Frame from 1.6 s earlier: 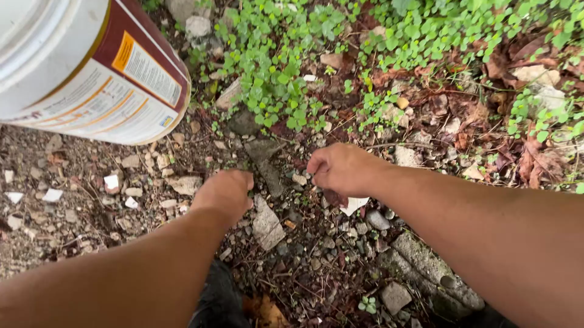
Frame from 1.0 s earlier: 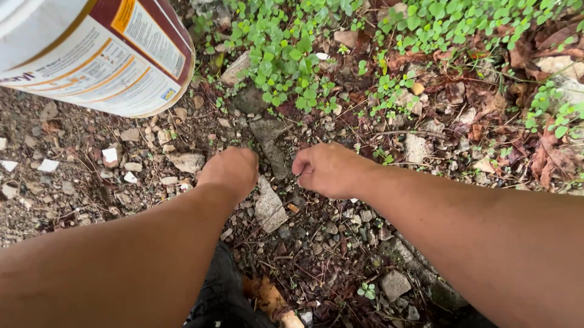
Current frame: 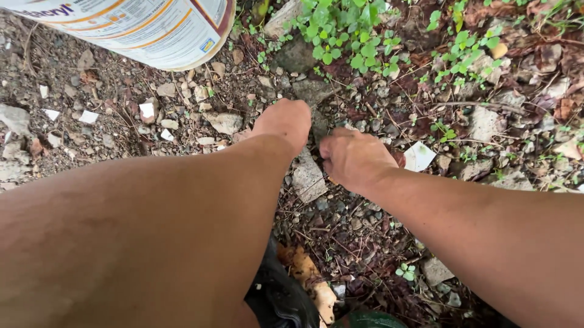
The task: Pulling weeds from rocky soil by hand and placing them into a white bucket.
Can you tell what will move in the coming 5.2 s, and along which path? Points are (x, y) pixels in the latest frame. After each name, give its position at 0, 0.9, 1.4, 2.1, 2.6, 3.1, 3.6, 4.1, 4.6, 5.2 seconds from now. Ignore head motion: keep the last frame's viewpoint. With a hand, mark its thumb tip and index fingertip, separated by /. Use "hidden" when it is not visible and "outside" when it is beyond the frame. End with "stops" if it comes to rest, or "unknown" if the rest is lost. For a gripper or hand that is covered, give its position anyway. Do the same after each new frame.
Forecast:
left hand: (295, 129)/(297, 125) (283, 109)/(280, 101) (296, 106)/(292, 101) (256, 103)/(249, 100) (270, 99)/(261, 91) (270, 99)/(276, 91) (265, 106)/(268, 105) (271, 99)/(274, 100) (271, 106)/(270, 104) (281, 153)/(279, 145)
right hand: (329, 165)/(329, 158) (330, 164)/(337, 151) (336, 153)/(338, 156) (334, 158)/(336, 156) (332, 162)/(332, 146) (334, 153)/(335, 156) (339, 154)/(337, 159) (336, 156)/(336, 158) (337, 152)/(334, 154) (331, 169)/(330, 157)

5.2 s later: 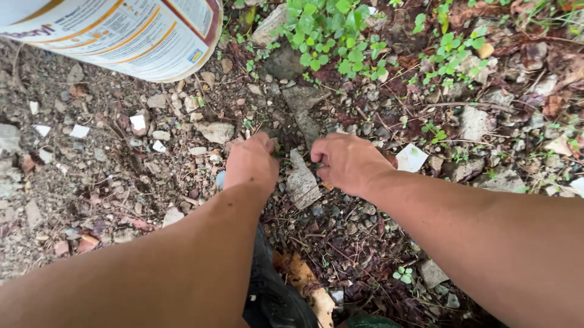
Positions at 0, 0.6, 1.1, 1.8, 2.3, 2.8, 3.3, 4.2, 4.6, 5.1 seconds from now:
left hand: (271, 160)/(269, 152) (271, 159)/(268, 155) (271, 149)/(274, 148) (280, 154)/(275, 157) (310, 116)/(318, 118) (334, 138)/(341, 141) (376, 136)/(388, 136) (415, 154)/(420, 156) (423, 138)/(432, 136) (423, 135)/(426, 137)
right hand: (321, 174)/(320, 162) (324, 157)/(322, 157) (308, 150)/(300, 147) (300, 152)/(303, 150) (356, 107)/(353, 104) (401, 126)/(393, 128) (442, 146)/(451, 138) (476, 169)/(484, 168) (485, 158)/(490, 164) (543, 156)/(534, 149)

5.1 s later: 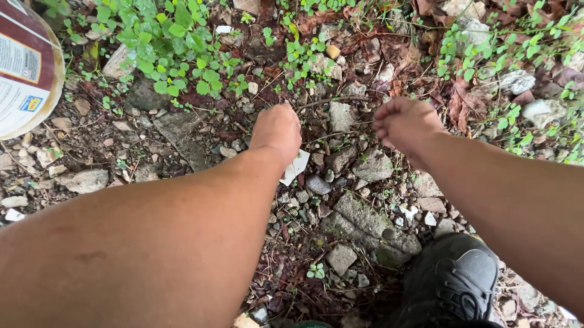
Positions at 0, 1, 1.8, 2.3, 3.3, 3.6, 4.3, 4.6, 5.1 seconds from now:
left hand: (290, 130)/(295, 131) (328, 137)/(335, 135) (324, 118)/(330, 121) (339, 135)/(346, 138) (355, 133)/(362, 138) (381, 159)/(386, 164) (380, 149)/(383, 150) (372, 138)/(380, 143) (375, 127)/(380, 122)
right hand: (381, 125)/(375, 121) (380, 109)/(376, 118) (379, 127)/(379, 133) (374, 156)/(371, 160) (421, 138)/(416, 146) (423, 136)/(423, 140) (407, 169)/(415, 175) (416, 144)/(415, 150) (396, 126)/(404, 121)

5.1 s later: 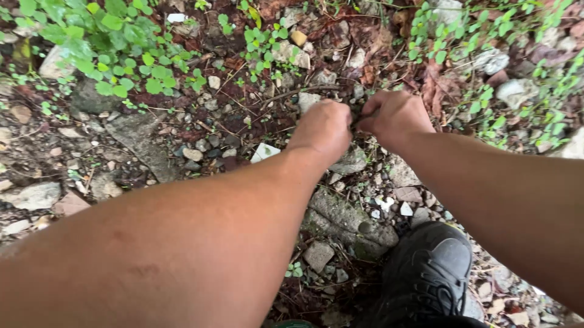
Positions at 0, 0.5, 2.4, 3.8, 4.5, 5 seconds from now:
left hand: (341, 128)/(346, 123) (334, 143)/(341, 138) unknown
right hand: (362, 126)/(369, 121) (363, 143)/(363, 144) unknown

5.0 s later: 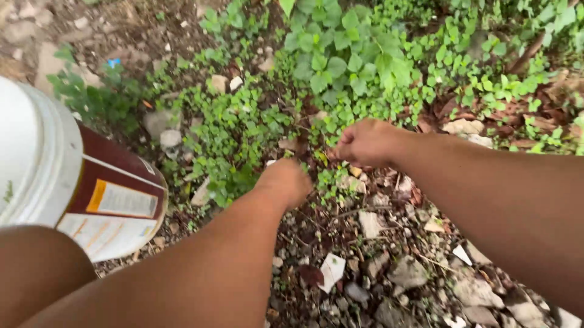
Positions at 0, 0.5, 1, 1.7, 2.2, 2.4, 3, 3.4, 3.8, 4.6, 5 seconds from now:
left hand: (304, 185)/(297, 189) (321, 157)/(320, 158) (310, 200)/(307, 203) (339, 208)/(342, 208) (348, 198)/(348, 199) (374, 194)/(374, 192) (378, 201)/(377, 207) (398, 215)/(406, 218) (365, 196)/(371, 199) (360, 199)/(360, 200) (344, 196)/(342, 193)
right hand: (336, 157)/(348, 164) (372, 165)/(370, 167) (373, 190)/(374, 193) (409, 194)/(407, 197) (408, 187)/(408, 195) (422, 189)/(421, 195) (487, 240)/(484, 243) (519, 239)/(515, 245) (582, 236)/outside outside outside

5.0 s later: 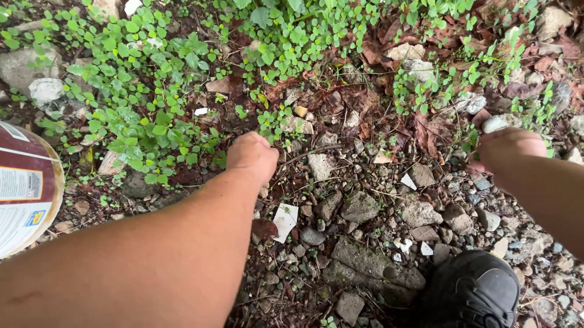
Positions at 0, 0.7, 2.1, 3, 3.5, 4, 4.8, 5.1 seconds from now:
green round-leaved weed sprigs: (471, 139) (471, 139) (471, 139) (462, 144) (440, 132) (378, 105) (291, 108) (291, 109)
small clover-like weed: (274, 121) (274, 121) (274, 121) (274, 121) (274, 121) (274, 121) (252, 119) (233, 115)
left hand: (272, 154)/(269, 150) (264, 151)/(253, 138) (265, 149)/(255, 139) (268, 146)/(257, 132) (270, 147)/(264, 128) (276, 139)/(262, 128) (257, 128)/(251, 123) (251, 123)/(243, 124)
right hand: (493, 172)/(487, 163) (511, 178)/(503, 174) (506, 158)/(503, 158) (464, 143)/(469, 139) (431, 146)/(438, 138) (371, 119)/(368, 121) (293, 130)/(298, 124) (295, 132)/(300, 126)

